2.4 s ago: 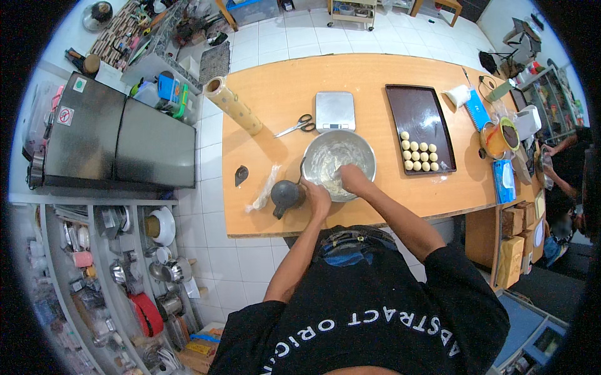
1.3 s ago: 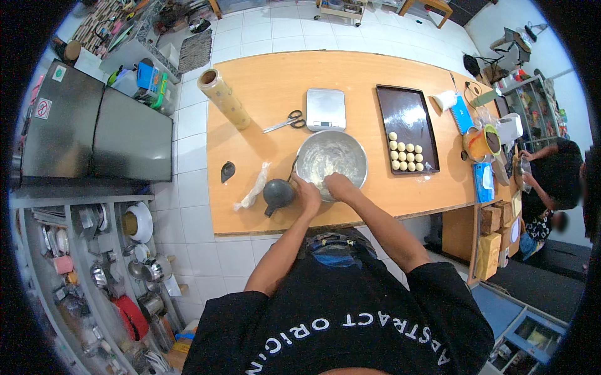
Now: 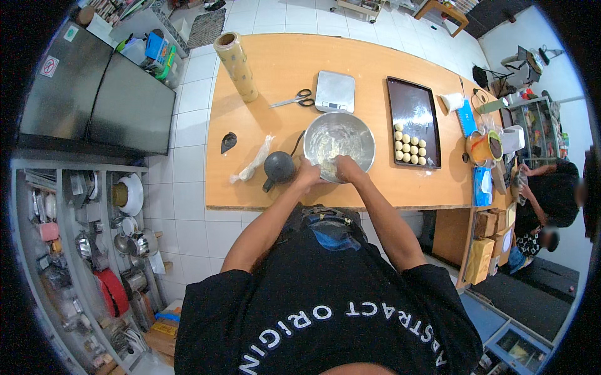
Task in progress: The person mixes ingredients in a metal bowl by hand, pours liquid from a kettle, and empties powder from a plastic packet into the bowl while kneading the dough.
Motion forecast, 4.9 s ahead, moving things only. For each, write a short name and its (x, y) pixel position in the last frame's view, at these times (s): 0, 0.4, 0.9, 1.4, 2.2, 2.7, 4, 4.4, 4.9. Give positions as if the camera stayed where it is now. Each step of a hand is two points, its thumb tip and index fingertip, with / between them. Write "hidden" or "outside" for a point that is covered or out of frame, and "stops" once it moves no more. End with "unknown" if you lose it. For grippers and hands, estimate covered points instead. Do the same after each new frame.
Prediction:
clear plastic packet of white powder: (254, 162) (254, 162) (254, 162) (254, 162) (292, 165) (307, 172) (331, 164) (330, 160) (332, 158)
left hand: (321, 165)/(313, 153) (319, 164)/(308, 153) (315, 174)/(294, 163) (239, 174)/(228, 162) (280, 168)/(282, 165) (303, 166)/(301, 166) (315, 173)/(329, 155) (313, 159)/(324, 148) (315, 155)/(319, 150)
right hand: (338, 169)/(337, 165) (341, 164)/(342, 160) (334, 168)/(332, 163) (335, 171)/(331, 154) (334, 171)/(331, 157) (333, 171)/(330, 155) (328, 173)/(322, 163) (326, 170)/(320, 158) (330, 170)/(325, 159)

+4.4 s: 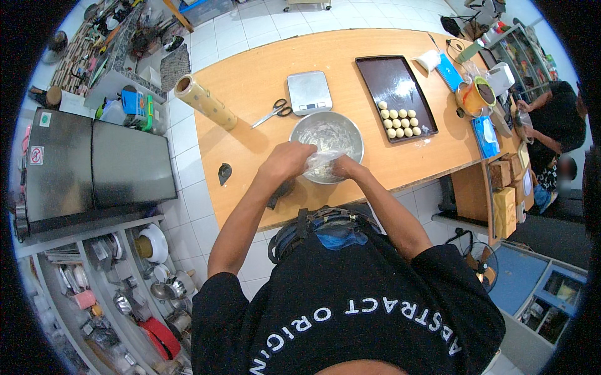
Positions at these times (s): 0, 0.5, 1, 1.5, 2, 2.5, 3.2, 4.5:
clear plastic packet of white powder: (320, 162) (321, 160) (327, 159) (326, 158) (320, 161) (318, 155) (321, 154) (322, 150)
left hand: (304, 167)/(312, 152) (304, 162)/(307, 156) (314, 168)/(315, 151) (314, 168)/(314, 151) (301, 168)/(304, 155) (302, 163)/(301, 153) (305, 157)/(305, 156) (314, 159)/(312, 143)
right hand: (325, 169)/(317, 160) (329, 169)/(321, 160) (325, 171)/(317, 155) (323, 170)/(317, 155) (328, 176)/(328, 169) (329, 170)/(325, 162) stops

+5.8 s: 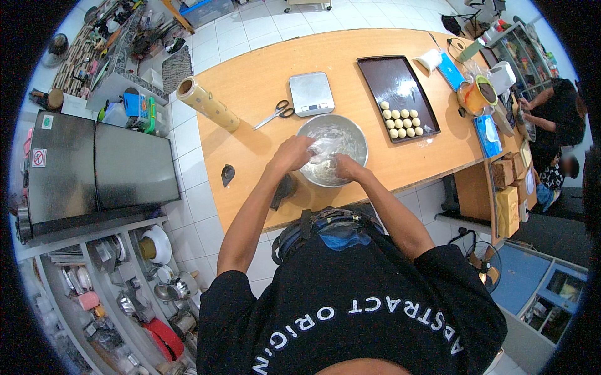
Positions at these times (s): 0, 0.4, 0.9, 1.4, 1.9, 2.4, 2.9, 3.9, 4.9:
clear plastic packet of white powder: (322, 149) (326, 151) (327, 151) (327, 150) (299, 147) (248, 156) (251, 160) (256, 171) (256, 171)
pale dough mixture: (325, 170) (326, 171) (328, 171) (328, 171) (325, 167) (324, 164) (325, 162) (328, 159) (331, 160)
left hand: (309, 153)/(312, 146) (313, 158)/(314, 146) (317, 161)/(319, 145) (314, 158)/(316, 145) (291, 160)/(294, 152) (256, 166)/(253, 157) (257, 170)/(251, 164) (313, 176)/(304, 170) (316, 166)/(306, 159)
right hand: (336, 170)/(333, 163) (336, 171)/(335, 164) (335, 172)/(333, 162) (333, 172)/(331, 163) (335, 170)/(332, 160) (339, 164)/(338, 160) (340, 160)/(336, 157) (342, 159)/(337, 156) (344, 162)/(345, 161)

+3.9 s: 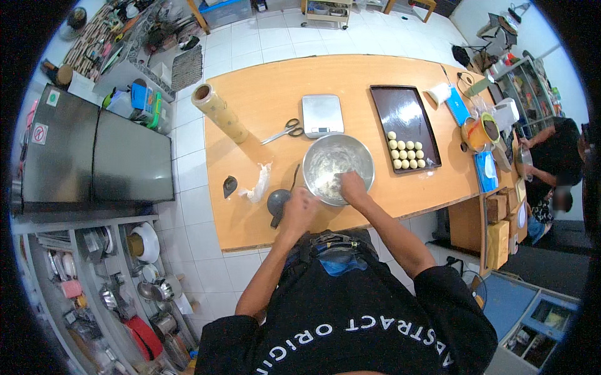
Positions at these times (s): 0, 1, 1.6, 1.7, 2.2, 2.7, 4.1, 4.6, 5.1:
left hand: (315, 200)/(306, 192) (317, 189)/(308, 180) (318, 190)/(306, 178) (317, 190)/(304, 178) (318, 190)/(303, 177) (317, 191)/(305, 178) (319, 190)/(306, 176) (320, 192)/(307, 180) (328, 192)/(317, 172)
right hand: (343, 184)/(338, 180) (345, 187)/(345, 186) (336, 189)/(335, 189) (336, 192)/(335, 192) (333, 191)/(334, 187) (332, 192)/(331, 191) (334, 180)/(331, 179) (350, 183)/(349, 181) (334, 186)/(334, 179)

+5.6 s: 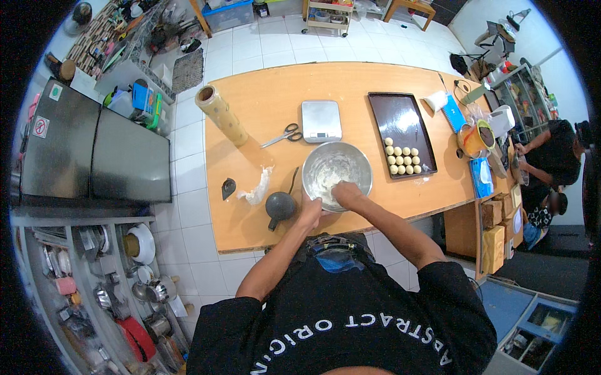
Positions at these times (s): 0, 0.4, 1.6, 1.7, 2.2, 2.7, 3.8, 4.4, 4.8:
pale dough mixture: (328, 187) (332, 188) (333, 188) (328, 189) (331, 185) (330, 189) (323, 199) (320, 181) (329, 180)
right hand: (338, 195)/(339, 195) (343, 189)/(342, 186) (345, 181)/(344, 180) (341, 189)/(339, 187) (339, 179)/(339, 177) (341, 181)/(340, 180) (329, 197)/(329, 196) (325, 193)/(324, 191) (333, 176)/(332, 174)

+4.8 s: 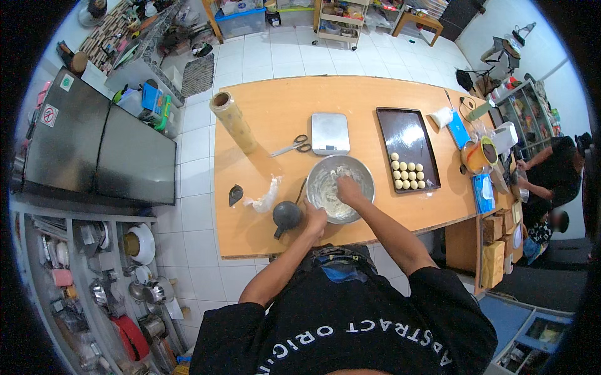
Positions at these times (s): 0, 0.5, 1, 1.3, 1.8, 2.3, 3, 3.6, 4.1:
pale dough mixture: (333, 193) (330, 202) (324, 202) (325, 192) (331, 186) (335, 199) (330, 195) (331, 199) (331, 203)
right hand: (338, 189)/(337, 187) (340, 201)/(338, 200) (336, 198)/(335, 197) (328, 200)/(328, 199) (335, 193)/(334, 190) (345, 201)/(345, 201) (335, 200)/(335, 198) (342, 200)/(341, 198) (340, 207)/(338, 201)

